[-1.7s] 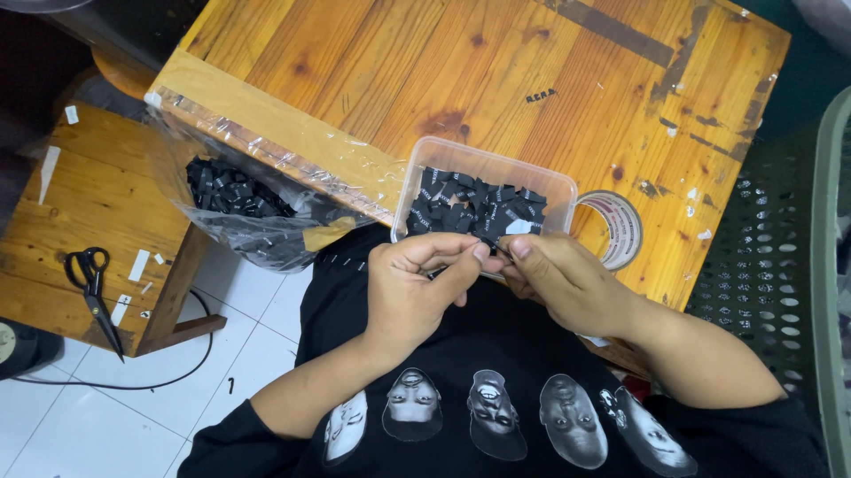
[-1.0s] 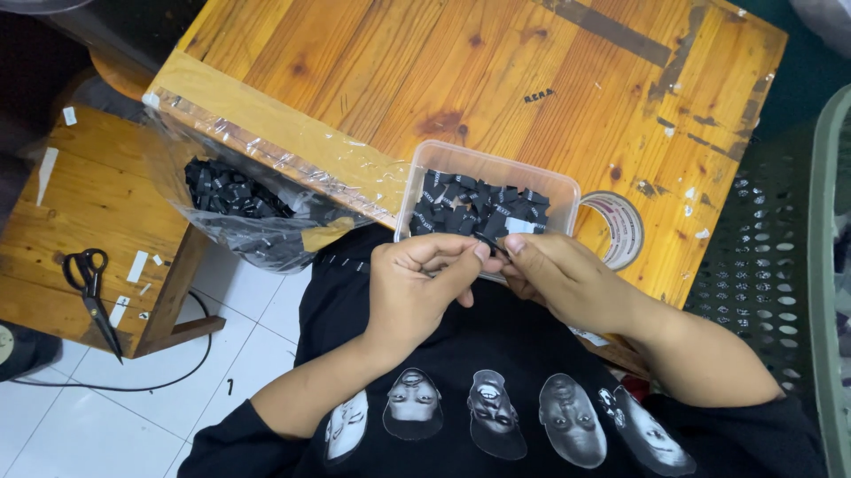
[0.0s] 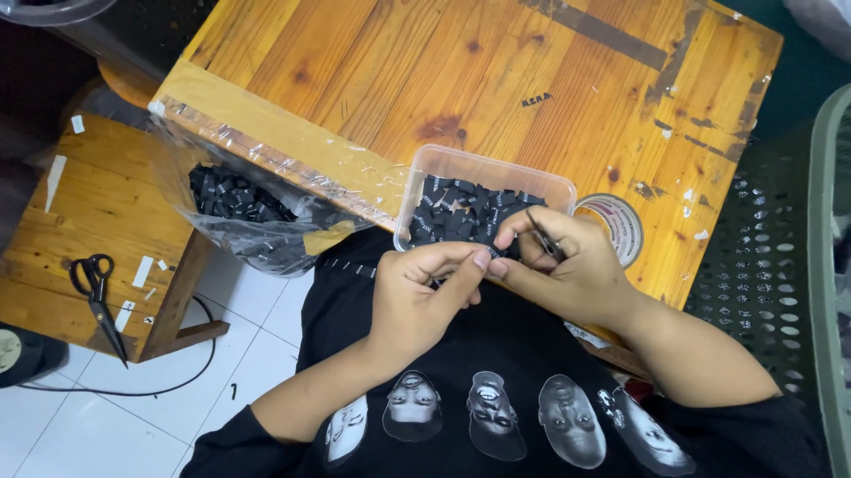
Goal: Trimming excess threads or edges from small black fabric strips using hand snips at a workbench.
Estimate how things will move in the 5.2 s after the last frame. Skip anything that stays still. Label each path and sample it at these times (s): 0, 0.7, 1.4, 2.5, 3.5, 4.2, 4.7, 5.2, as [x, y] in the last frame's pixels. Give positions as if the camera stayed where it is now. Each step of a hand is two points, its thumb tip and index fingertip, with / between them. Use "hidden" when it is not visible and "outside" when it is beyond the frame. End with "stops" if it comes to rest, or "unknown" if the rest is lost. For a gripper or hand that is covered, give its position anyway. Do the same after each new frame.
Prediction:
black thread snips: [547, 240] [531, 238] [500, 253] [498, 250] [535, 239] [729, 212] [528, 216] [556, 180]
black fabric label strip: [489, 255] [463, 238] [482, 249] [482, 249] [471, 240] [407, 207] [395, 202] [445, 223]
small black fabric label: hidden hidden hidden hidden [697, 200] [685, 201] [512, 214] hidden
left hand: [486, 256]/[498, 251] [465, 247]/[475, 240] [486, 253]/[493, 245] [484, 254]/[496, 251] [474, 246]/[484, 240] [403, 209]/[411, 208] [394, 208]/[395, 199] [442, 235]/[445, 224]
right hand: [491, 268]/[495, 247] [540, 226]/[511, 254] [515, 230]/[511, 288] [512, 230]/[522, 295] [498, 256]/[513, 258] [689, 210]/[710, 225] [524, 219]/[512, 211] [492, 230]/[558, 214]

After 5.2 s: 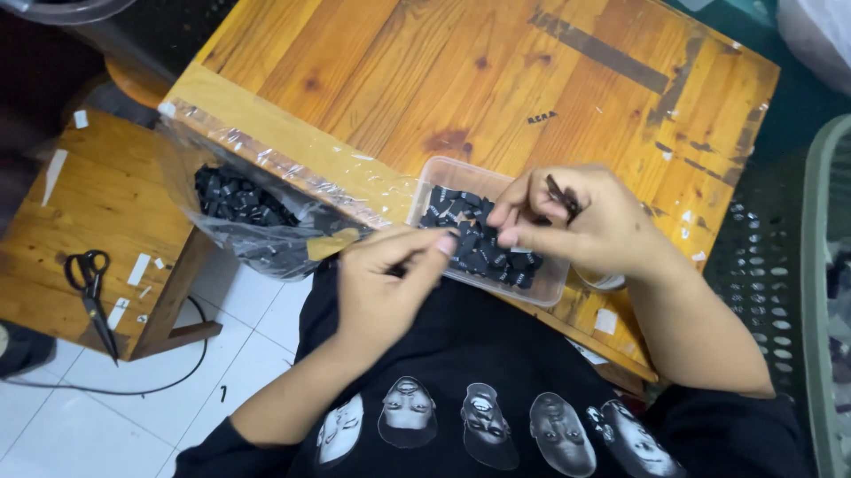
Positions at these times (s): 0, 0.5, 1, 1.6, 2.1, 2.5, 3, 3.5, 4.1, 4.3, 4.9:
black thread snips: [564, 198] [556, 236] [570, 194] [484, 247] [477, 248] [476, 249] [474, 248] [472, 247] stops
black fabric label strip: [452, 235] [481, 257] [474, 256] [451, 242] [458, 247] stops
left hand: [448, 247]/[452, 236] [479, 263]/[495, 261] [470, 265]/[480, 253] [448, 246]/[457, 232] [453, 250]/[462, 241] stops
right hand: [499, 243]/[565, 231] [485, 263]/[556, 262] [506, 226]/[562, 225] [493, 228]/[502, 292] [487, 226]/[504, 289] [483, 222]/[500, 285] [478, 222]/[500, 284] stops

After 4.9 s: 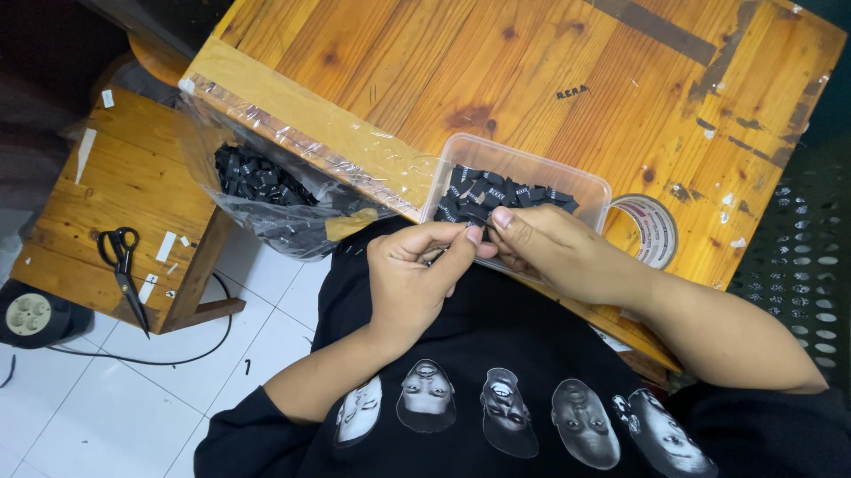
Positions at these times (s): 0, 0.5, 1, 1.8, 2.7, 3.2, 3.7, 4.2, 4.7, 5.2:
black thread snips: [491, 224] [487, 221] [536, 208] [549, 212] [494, 232] [491, 229] [489, 229] [487, 226] [533, 214] [578, 185]
left hand: [476, 230]/[482, 225] [470, 227]/[478, 224] [470, 236]/[482, 228] [464, 230]/[475, 220] [474, 231]/[477, 226] [475, 232]/[480, 225] [477, 235]/[482, 228] [477, 231]/[481, 224] [459, 232]/[483, 228] [490, 247]/[496, 233]
right hand: [494, 202]/[523, 264] [491, 198]/[517, 262] [482, 241]/[484, 217] [560, 186]/[511, 222] [499, 200]/[516, 266] [495, 200]/[519, 265] [494, 201]/[515, 267] [491, 201]/[515, 264] [481, 237]/[479, 214] [521, 209]/[520, 188]

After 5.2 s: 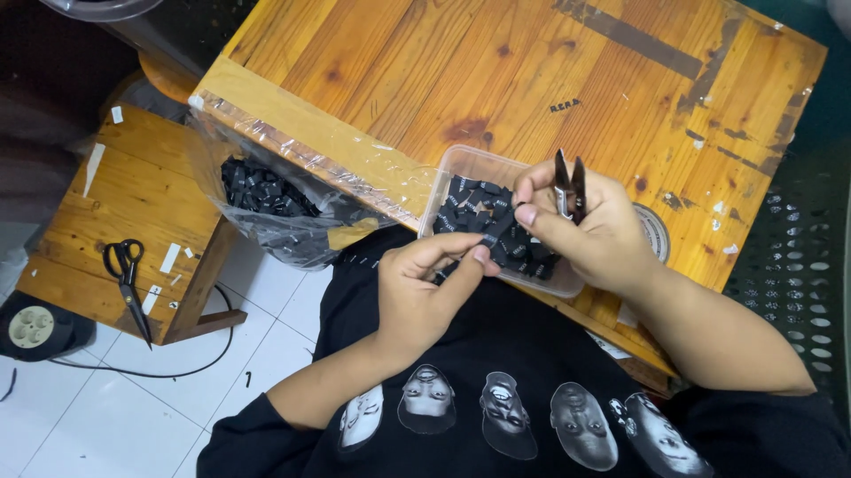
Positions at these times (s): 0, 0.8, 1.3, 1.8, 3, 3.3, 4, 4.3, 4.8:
black thread snips: [570, 193] [499, 236] [490, 235] [488, 236] [484, 235] [484, 225] [545, 218] [569, 190] [526, 231]
black fabric label strip: [489, 242] [461, 230] [469, 232] [468, 233] [471, 235] [467, 234] [481, 241] [490, 242] [452, 227]
left hand: [487, 252]/[492, 239] [462, 236]/[460, 223] [469, 237]/[469, 227] [469, 238]/[470, 230] [472, 241]/[473, 233] [470, 239]/[471, 231] [480, 249]/[491, 236] [484, 253]/[491, 241] [451, 234]/[456, 221]
right hand: [516, 216]/[515, 196] [502, 210]/[495, 268] [494, 211]/[506, 270] [491, 212]/[509, 270] [489, 213]/[504, 273] [493, 206]/[507, 264] [483, 247]/[486, 232] [510, 220]/[513, 204] [536, 197]/[499, 249]

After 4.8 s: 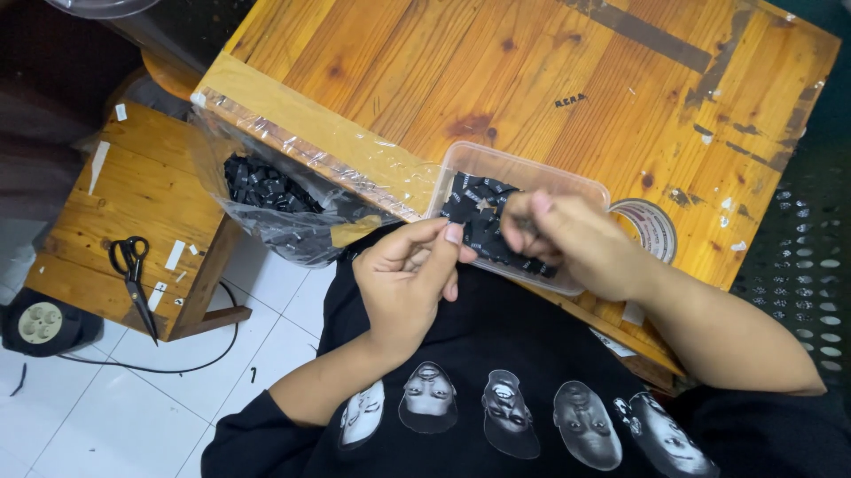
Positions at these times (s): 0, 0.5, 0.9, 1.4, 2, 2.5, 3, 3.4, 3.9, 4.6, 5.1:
black thread snips: [531, 228] [494, 235] stops
black fabric label strip: [455, 224] [472, 231] [474, 231] stops
left hand: [454, 232]/[459, 218] [469, 237]/[474, 224] [472, 238]/[477, 224] [474, 236]/[480, 227] [474, 235]/[479, 226] [473, 236]/[479, 227] [474, 235]/[479, 226] [473, 236]/[479, 227] [475, 237]/[482, 231] stops
right hand: [540, 193]/[502, 246] [500, 210]/[508, 274] [493, 204]/[512, 269] [495, 204]/[514, 272] stops

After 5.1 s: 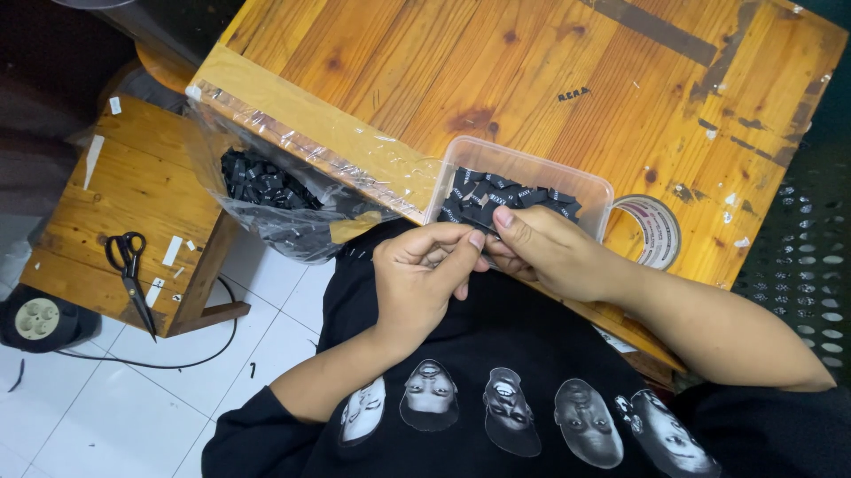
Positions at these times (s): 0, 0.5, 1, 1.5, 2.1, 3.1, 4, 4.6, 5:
right hand: [494, 206]/[516, 275] [491, 204]/[513, 275] [493, 209]/[508, 278] [491, 207]/[515, 276] [496, 200]/[516, 265] [496, 199]/[506, 262] [493, 201]/[513, 262] [493, 198]/[499, 263] [497, 200]/[495, 260]

